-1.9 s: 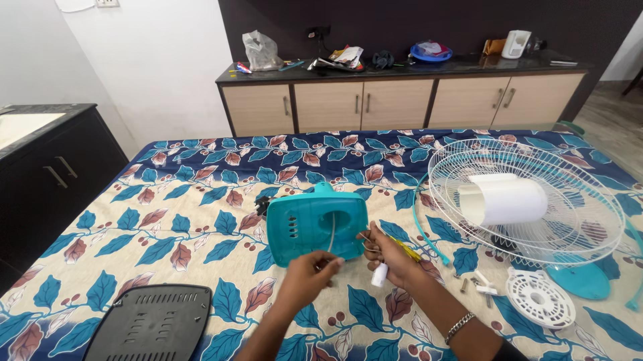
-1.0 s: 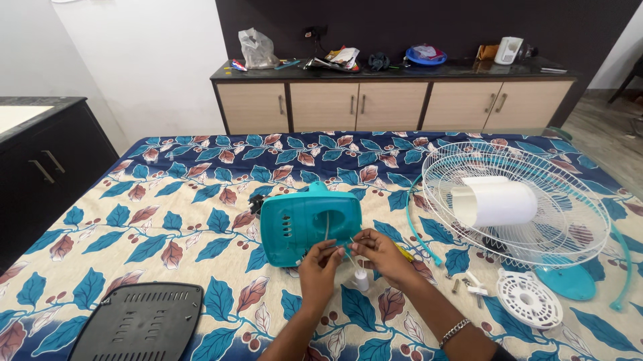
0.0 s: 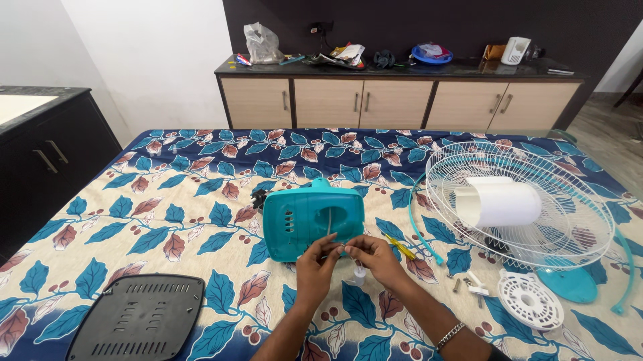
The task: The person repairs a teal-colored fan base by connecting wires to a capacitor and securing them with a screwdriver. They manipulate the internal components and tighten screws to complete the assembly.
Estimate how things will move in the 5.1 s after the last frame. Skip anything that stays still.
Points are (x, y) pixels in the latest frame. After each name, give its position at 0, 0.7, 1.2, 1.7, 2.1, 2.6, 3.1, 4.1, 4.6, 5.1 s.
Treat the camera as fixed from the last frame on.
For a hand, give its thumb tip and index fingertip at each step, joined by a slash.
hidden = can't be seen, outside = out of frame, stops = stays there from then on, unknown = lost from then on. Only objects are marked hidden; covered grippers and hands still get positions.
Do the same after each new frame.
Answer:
white cylindrical capacitor with wires: (360, 275) (360, 274) (361, 277) (361, 280) (363, 286) (363, 287) (364, 288) (369, 287) (372, 287) (374, 294)
left hand: (339, 250)/(336, 235) (340, 252)/(338, 244) (341, 253)/(341, 245) (335, 253)/(336, 242) (335, 256)/(336, 249) (329, 258)/(334, 253) (333, 257)/(337, 252) (331, 269)/(332, 272) (330, 257)/(331, 239) (331, 271)/(342, 260)
right hand: (349, 249)/(346, 249) (349, 253)/(345, 252) (349, 251)/(344, 254) (349, 251)/(344, 254) (347, 255)/(343, 258) (346, 255)/(342, 260) (346, 256)/(342, 260) (344, 274)/(341, 269) (351, 257)/(353, 260) (352, 257)/(355, 260)

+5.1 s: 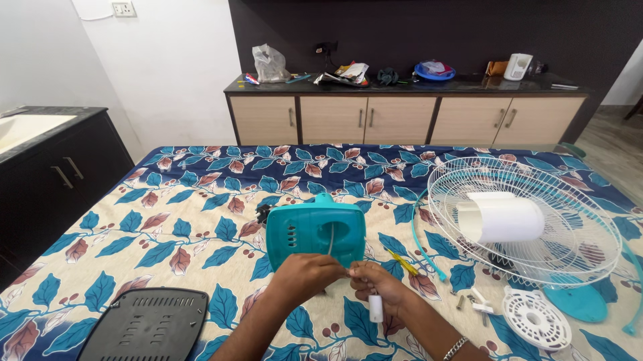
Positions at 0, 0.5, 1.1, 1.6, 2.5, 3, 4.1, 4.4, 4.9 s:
white cylindrical capacitor with wires: (376, 308) (376, 306) (376, 304) (376, 304) (375, 304) hidden hidden hidden (351, 292)
left hand: (332, 284)/(342, 273) (341, 274)/(337, 277) (334, 276)/(338, 264) (334, 277)/(332, 274) (330, 275)/(339, 270) (340, 266)/(344, 269) (336, 271)/(338, 275) (335, 270)/(339, 267) (354, 287)/(344, 263)
right hand: (353, 271)/(357, 274) (349, 282)/(347, 276) (349, 272)/(349, 275) (343, 276)/(346, 277) (350, 271)/(350, 275) (350, 275)/(351, 268) (345, 278)/(348, 274) (348, 276)/(348, 268) (350, 266)/(348, 261)

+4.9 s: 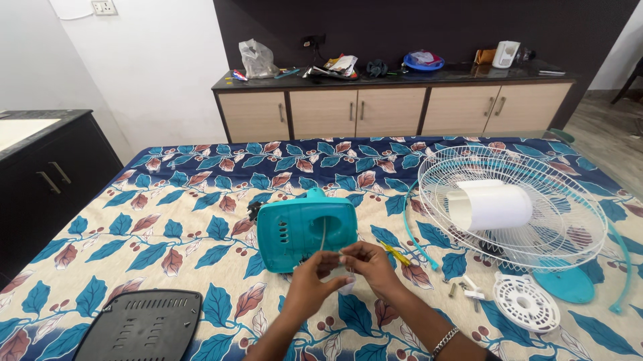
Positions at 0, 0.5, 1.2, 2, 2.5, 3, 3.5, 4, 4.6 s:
white cylindrical capacitor with wires: (347, 285) (349, 282) (351, 276) (350, 288) (362, 278) (374, 268) (386, 259) (400, 286) (409, 279)
left hand: (349, 279)/(339, 257) (342, 273)/(337, 256) (333, 261)/(332, 245) (331, 260)/(330, 257) (326, 267)/(328, 253) (330, 265)/(326, 264) (314, 239)/(312, 230) (317, 284)/(301, 246) (315, 287)/(300, 253)
right hand: (345, 260)/(343, 254) (343, 261)/(343, 256) (345, 255)/(337, 257) (341, 262)/(337, 273) (338, 268)/(337, 263) (337, 272)/(339, 264) (389, 220)/(381, 221) (375, 248)/(372, 258) (391, 239)/(399, 232)

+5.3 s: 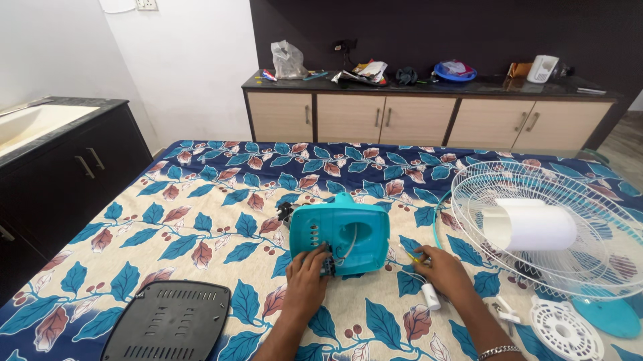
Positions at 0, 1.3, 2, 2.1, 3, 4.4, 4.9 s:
yellow screwdriver: (414, 258) hidden (422, 263) (425, 258) (431, 258) (434, 257) (424, 267)
left hand: (326, 281)/(327, 255) (329, 273)/(324, 257) (328, 271)/(321, 253) (328, 271)/(321, 253) (336, 253)/(337, 246) (329, 250)/(327, 247) (330, 250)/(327, 248)
right hand: (413, 267)/(416, 252) (413, 266)/(408, 265) (421, 273)/(420, 262) (423, 266)/(422, 256) (418, 261)/(419, 249) (417, 255)/(420, 250) (407, 276)/(414, 272)

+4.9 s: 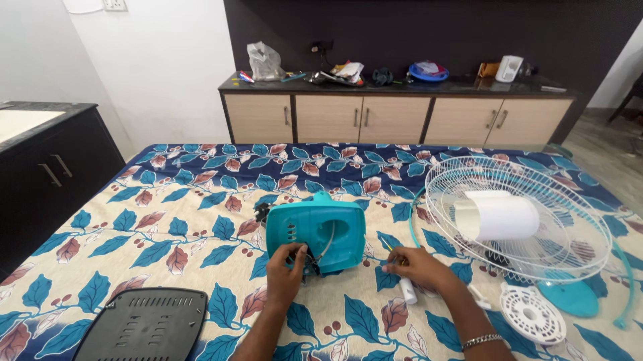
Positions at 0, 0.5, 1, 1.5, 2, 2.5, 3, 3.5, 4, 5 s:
white cylindrical capacitor with wires: (408, 291) (408, 291) (376, 273) hidden hidden hidden hidden (347, 289) stops
left hand: (305, 249)/(303, 247) (313, 253)/(312, 249) (311, 252)/(313, 245) (311, 255)/(313, 249) (311, 256)/(316, 254) (311, 256)/(315, 252) (316, 260)/(317, 256) (313, 260)/(313, 249) (312, 259)/(304, 242) (314, 262)/(306, 244)
right hand: (383, 270)/(390, 266) (383, 271)/(387, 267) (364, 229)/(350, 241) (325, 247)/(319, 248) (325, 250)/(315, 245) (325, 258)/(323, 255) (326, 258)/(321, 260) (324, 258)/(319, 258) (327, 255)/(322, 254) (324, 261)/(316, 263)

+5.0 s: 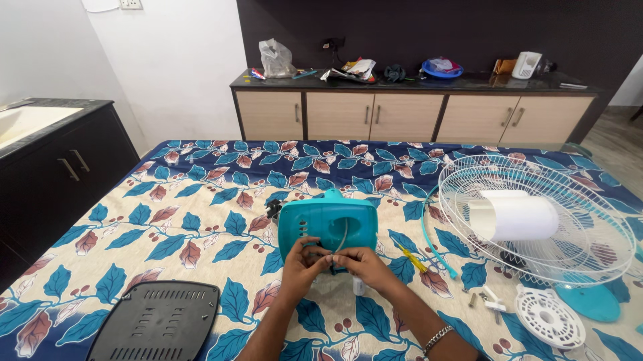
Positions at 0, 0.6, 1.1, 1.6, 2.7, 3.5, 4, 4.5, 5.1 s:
left hand: (327, 259)/(319, 240) (326, 258)/(320, 241) (327, 262)/(333, 249) (327, 263)/(331, 258) (322, 262)/(330, 255) (331, 257)/(328, 258) (323, 254)/(333, 249) (320, 257)/(329, 253) (330, 258)/(330, 239)
right hand: (337, 258)/(329, 260) (336, 261)/(329, 261) (337, 263)/(329, 265) (336, 264)/(330, 267) (336, 262)/(333, 263) (338, 259)/(339, 253) (335, 257)/(334, 257) (335, 258)/(333, 258) (339, 255)/(340, 251)

